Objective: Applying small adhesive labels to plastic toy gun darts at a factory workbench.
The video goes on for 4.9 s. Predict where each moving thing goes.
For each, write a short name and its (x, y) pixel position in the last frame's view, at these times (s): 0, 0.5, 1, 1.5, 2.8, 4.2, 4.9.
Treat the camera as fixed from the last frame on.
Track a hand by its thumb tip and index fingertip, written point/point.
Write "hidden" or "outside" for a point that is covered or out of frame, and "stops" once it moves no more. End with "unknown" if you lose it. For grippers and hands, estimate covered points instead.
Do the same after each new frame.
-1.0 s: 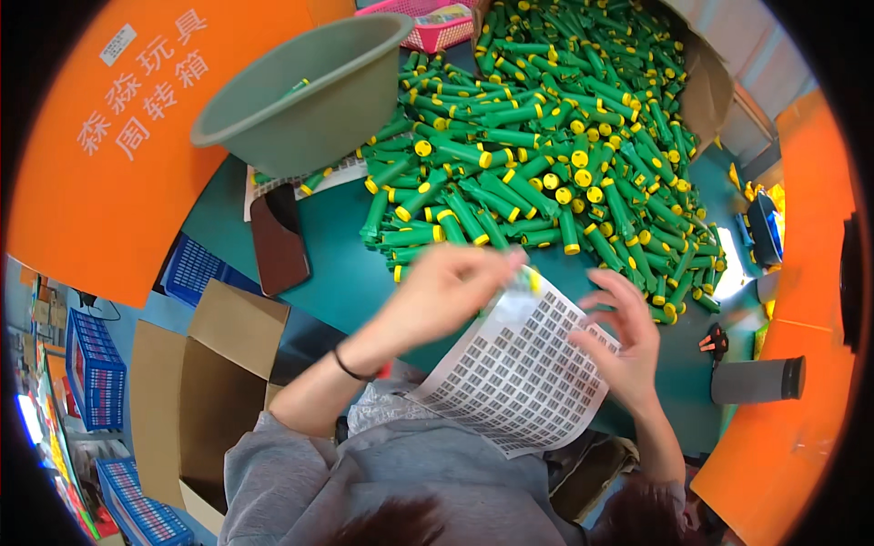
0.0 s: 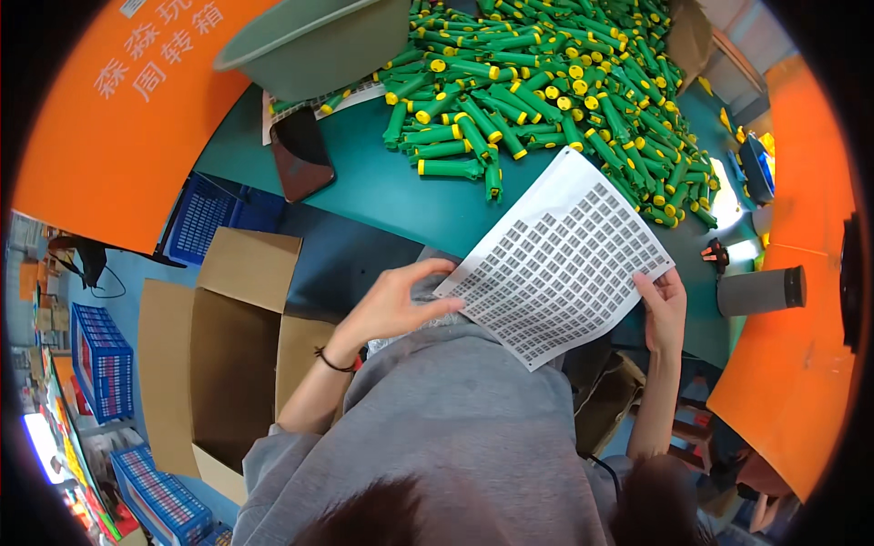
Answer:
white sheet of small labels: (557, 263) (587, 280) (562, 307) (564, 297) (524, 347) (491, 348) (503, 340)
left hand: (456, 300)/(455, 271) (452, 288)/(449, 264) (565, 270)/(573, 221) (514, 256)/(504, 191) (506, 297)/(523, 267) (491, 299)/(487, 283) (478, 299)/(471, 274)
right hand: (639, 276)/(642, 254) (674, 316)/(681, 292) (652, 268)/(671, 237) (593, 282)/(618, 236) (556, 303)/(567, 285) (516, 315)/(518, 306) (508, 305)/(507, 287)

